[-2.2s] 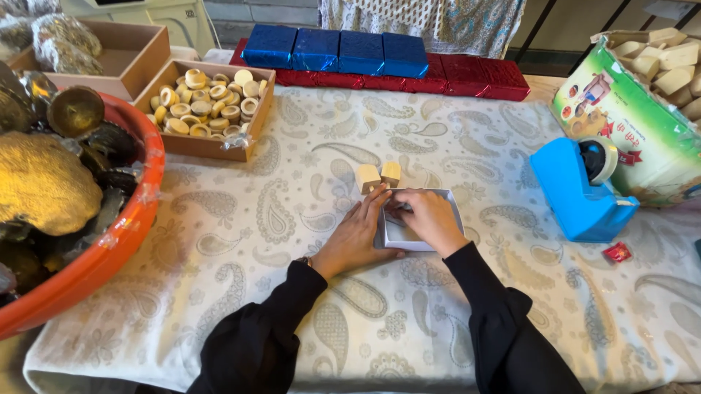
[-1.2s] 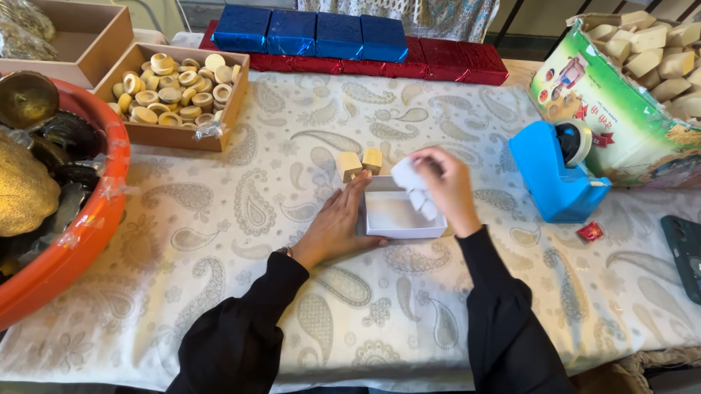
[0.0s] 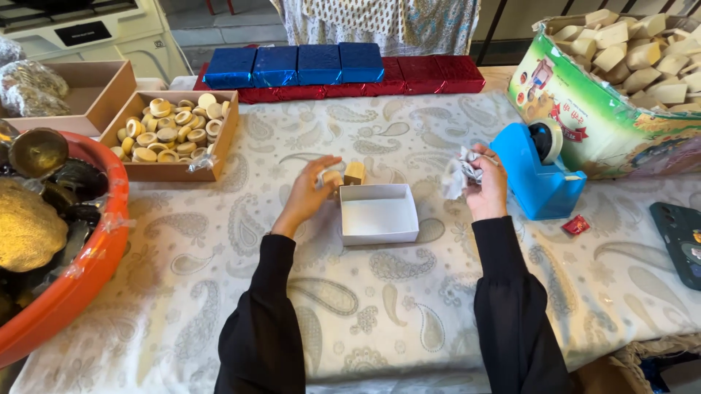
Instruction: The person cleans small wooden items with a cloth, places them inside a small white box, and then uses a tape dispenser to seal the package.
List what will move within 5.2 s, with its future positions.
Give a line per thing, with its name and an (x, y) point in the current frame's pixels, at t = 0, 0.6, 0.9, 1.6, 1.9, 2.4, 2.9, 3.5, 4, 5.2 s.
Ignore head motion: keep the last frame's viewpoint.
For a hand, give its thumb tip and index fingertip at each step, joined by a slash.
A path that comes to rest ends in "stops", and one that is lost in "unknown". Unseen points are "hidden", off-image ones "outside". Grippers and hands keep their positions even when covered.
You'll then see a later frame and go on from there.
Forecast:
white cloth: (461, 173) (435, 186) (448, 183) (448, 182) (447, 183) (450, 173) (420, 182) (423, 184) (437, 179) (408, 195)
wooden spinning top with peg: (332, 177) (330, 183) (327, 185) (372, 193) (356, 205) (351, 205) (351, 203) (351, 210) stops
wooden spinning top with peg: (354, 173) (354, 173) (354, 173) (354, 173) (354, 173) (354, 173) (354, 173) (354, 173) (343, 143) (396, 182)
left hand: (337, 184)/(340, 160) (336, 193)/(330, 171) (329, 197)/(325, 171) (379, 202)/(367, 166) (360, 212)/(358, 188) (363, 213)/(354, 182) (366, 212)/(353, 191) (346, 165)/(343, 160) (355, 152)/(348, 138) (402, 205)/(397, 157)
right hand: (472, 160)/(477, 146) (424, 193)/(431, 183) (447, 187)/(434, 179) (443, 185)/(439, 187) (442, 186)/(438, 187) (441, 171)/(440, 177) (401, 184)/(404, 181) (416, 190)/(416, 180) (435, 183)/(427, 179) (398, 170)/(391, 165)

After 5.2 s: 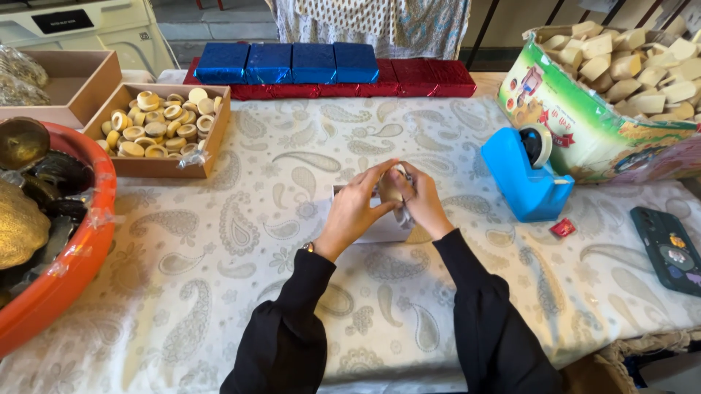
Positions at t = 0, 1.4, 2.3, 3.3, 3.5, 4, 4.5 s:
white cloth: (403, 197) (429, 211) (435, 185) hidden hidden (432, 186) (435, 182)
wooden spinning top with peg: (391, 184) (395, 205) stops
left hand: (398, 207)/(395, 158) (392, 210)/(392, 187) (358, 180)/(351, 166) (341, 170)/(338, 159) (260, 139)/(259, 136) (161, 126)/(164, 113) (172, 120)/(163, 115)
right hand: (394, 172)/(386, 167) (401, 187)/(402, 192) (434, 188)/(434, 176) (426, 187)/(426, 191) (423, 188)/(426, 191) (421, 185)/(424, 186) (425, 181)/(427, 183)

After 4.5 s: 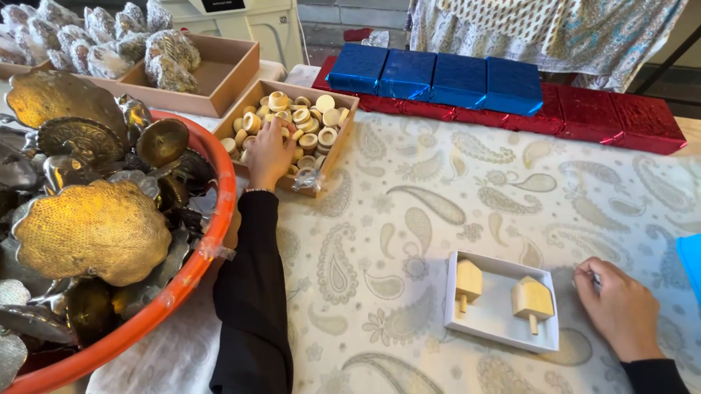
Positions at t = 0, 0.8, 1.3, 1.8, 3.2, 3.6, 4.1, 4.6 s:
white cloth: (597, 279) (599, 278) (594, 273) (591, 271) outside outside outside (610, 246)
small round wooden disc: hidden hidden hidden hidden (518, 373) (514, 373) (504, 362) (508, 356)
left hand: (295, 137)/(288, 130) (281, 135)/(286, 129) (277, 110)/(279, 94) (283, 124)/(272, 117) (525, 393)/(523, 367) (508, 392)/(519, 363) (505, 382)/(505, 351) (505, 377)/(513, 342)
right hand: (581, 273)/(582, 275) (584, 273)/(585, 275) (579, 268)/(581, 270) (576, 264)/(576, 266) outside outside outside (637, 209)/(613, 210)

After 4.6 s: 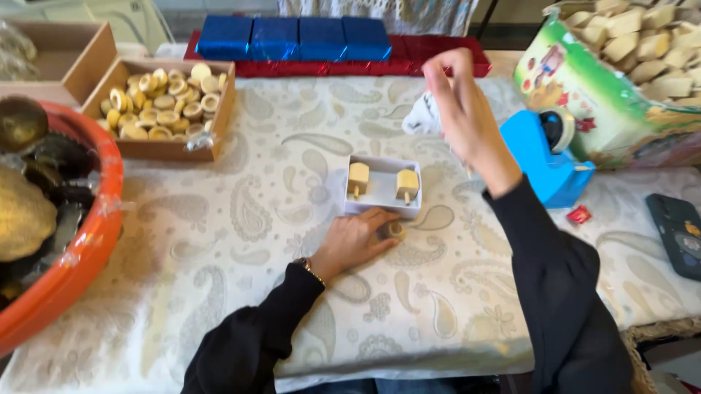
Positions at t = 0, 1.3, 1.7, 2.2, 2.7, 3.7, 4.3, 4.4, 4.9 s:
white cloth: (425, 114) (387, 200) (409, 207) (401, 207) (393, 199) (410, 205) (392, 212) (395, 210) (400, 207)
small round wooden disc: (394, 229) (364, 198) (385, 205) (383, 203) (381, 202) (386, 200) (373, 204) (376, 205) hidden
left hand: (395, 244)/(396, 219) (368, 200)/(363, 181) (388, 220)/(375, 196) (387, 220)/(370, 196) (385, 213)/(375, 188) (388, 217)/(381, 188) (369, 200)/(364, 200) (369, 199)/(364, 199) (389, 212)/(381, 196)
right hand: (429, 80)/(423, 91) (395, 209)/(380, 185) (391, 206)/(395, 200) (397, 213)/(392, 189) (384, 214)/(386, 175) (395, 194)/(399, 186) (381, 215)/(377, 194) (381, 214)/(380, 195) (394, 196)/(385, 173)

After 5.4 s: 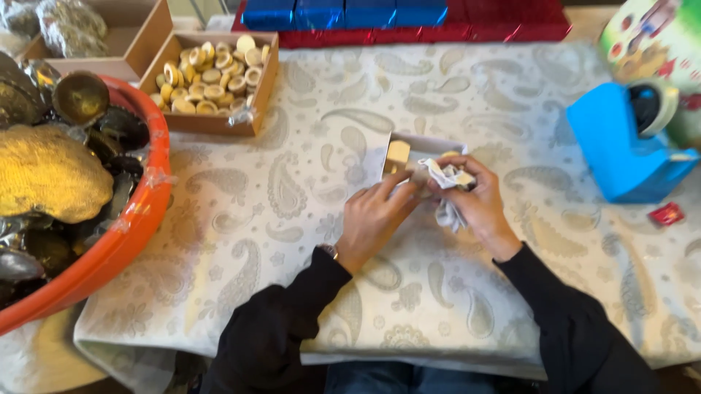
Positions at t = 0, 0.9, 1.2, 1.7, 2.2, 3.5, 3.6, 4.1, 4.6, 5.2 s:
white cloth: (447, 186) (427, 202) (433, 188) (416, 193) (439, 187) (436, 180) (411, 191) (436, 191) (425, 188) (426, 196)
left hand: (417, 195)/(415, 184) (413, 196)/(399, 182) (421, 202)/(405, 175) (400, 181)/(407, 182) (409, 189)/(404, 174) (417, 198)/(405, 168) (411, 198)/(398, 174) (413, 193)/(408, 168) (414, 199)/(412, 163) (413, 208)/(417, 177)
right hand: (434, 183)/(438, 165) (432, 194)/(418, 172) (437, 189)/(434, 167) (428, 204)/(413, 170) (422, 185)/(428, 176) (442, 179)/(438, 166) (403, 199)/(404, 162) (424, 183)/(428, 174) (427, 185)/(427, 159) (423, 188)/(425, 154)

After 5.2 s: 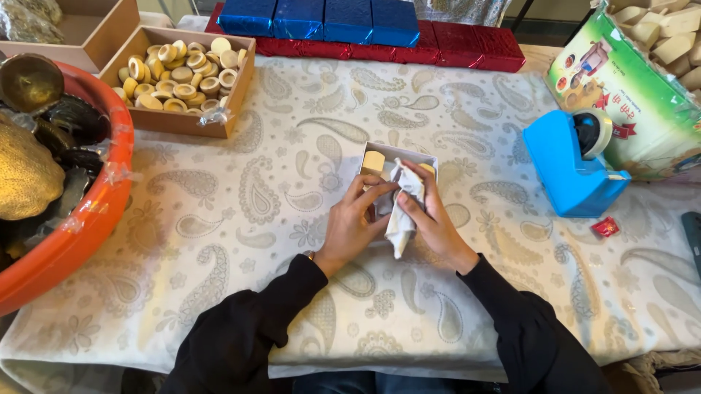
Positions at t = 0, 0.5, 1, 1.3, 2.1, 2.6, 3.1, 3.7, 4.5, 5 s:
white cloth: (404, 205) (407, 199) (402, 200) (400, 209) (403, 207) (417, 205) (394, 211) (415, 213) (459, 202) (449, 209)
small round wooden disc: hidden hidden hidden (394, 201) (396, 200) (397, 199) (393, 201) (389, 203) (393, 179) (393, 179)
left hand: (392, 217)/(396, 186) (396, 227)/(397, 192) (390, 211)/(371, 182) (399, 218)/(386, 188) (391, 213)/(390, 178) (401, 218)/(397, 184) (388, 209)/(381, 173) (400, 217)/(392, 189) (403, 177)/(400, 156) (383, 160)/(376, 153)
right hand: (402, 197)/(402, 165) (412, 185)/(403, 176) (403, 197)/(390, 174) (401, 200)/(392, 188) (394, 200)/(392, 177) (404, 191)/(405, 188) (386, 208)/(385, 184) (399, 197)/(402, 196) (451, 164)/(453, 181) (430, 178)/(441, 187)

